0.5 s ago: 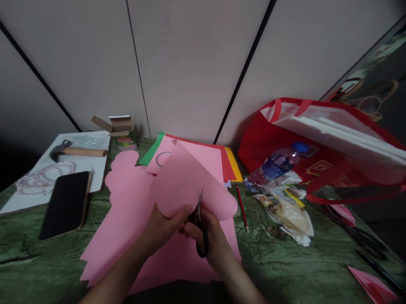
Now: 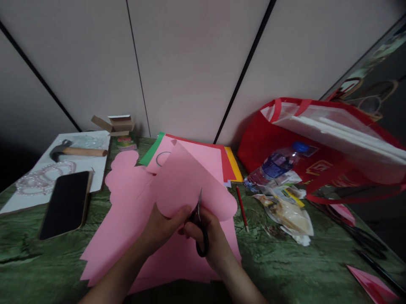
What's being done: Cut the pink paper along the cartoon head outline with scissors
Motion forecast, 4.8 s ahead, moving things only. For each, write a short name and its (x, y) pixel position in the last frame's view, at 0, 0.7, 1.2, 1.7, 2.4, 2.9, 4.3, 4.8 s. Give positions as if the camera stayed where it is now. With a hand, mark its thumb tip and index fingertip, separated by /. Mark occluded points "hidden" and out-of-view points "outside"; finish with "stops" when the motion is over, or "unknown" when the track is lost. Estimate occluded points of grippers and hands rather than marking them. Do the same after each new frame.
left hand: (191, 206)/(189, 217) (191, 207)/(189, 224) (191, 206)/(188, 221) (190, 206)/(187, 216) (189, 206)/(187, 216) (183, 201)/(182, 205) (192, 206)/(191, 214) unknown
right hand: (183, 222)/(183, 222) (184, 223)/(188, 223) (184, 221)/(189, 226) (184, 219)/(190, 227) (186, 220)/(191, 227) (186, 221)/(191, 229) (181, 227)/(185, 221) (181, 225)/(189, 223)

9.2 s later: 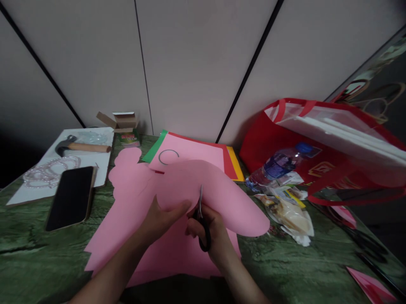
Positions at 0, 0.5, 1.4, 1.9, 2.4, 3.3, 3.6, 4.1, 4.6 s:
left hand: (191, 200)/(188, 204) (190, 199)/(189, 197) (187, 193)/(185, 194) (193, 200)/(191, 207) (191, 199)/(188, 205) (189, 198)/(188, 201) (189, 197)/(188, 202) (188, 197)/(185, 196) (186, 197)/(185, 195)

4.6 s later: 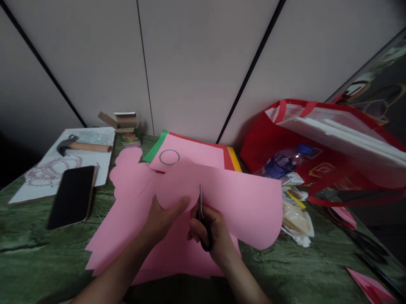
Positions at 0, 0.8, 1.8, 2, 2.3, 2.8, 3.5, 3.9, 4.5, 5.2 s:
left hand: (187, 197)/(186, 195) (185, 195)/(186, 195) (193, 199)/(188, 194) (193, 199)/(188, 192) (191, 200)/(188, 195) (191, 199)/(186, 195) (193, 200)/(191, 197) (191, 201)/(189, 200) (190, 201)/(190, 204) (187, 198)/(187, 204)

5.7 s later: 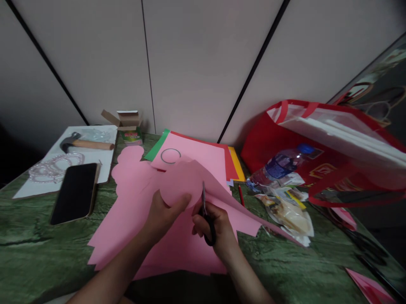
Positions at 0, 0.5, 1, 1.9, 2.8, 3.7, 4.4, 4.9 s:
left hand: (188, 194)/(187, 202) (187, 193)/(184, 200) (196, 198)/(192, 209) unknown
right hand: (190, 216)/(195, 219) (190, 216)/(195, 220) (187, 218)/(194, 225) (192, 222)/(194, 230) (188, 218)/(194, 216) (190, 219)/(196, 217) stops

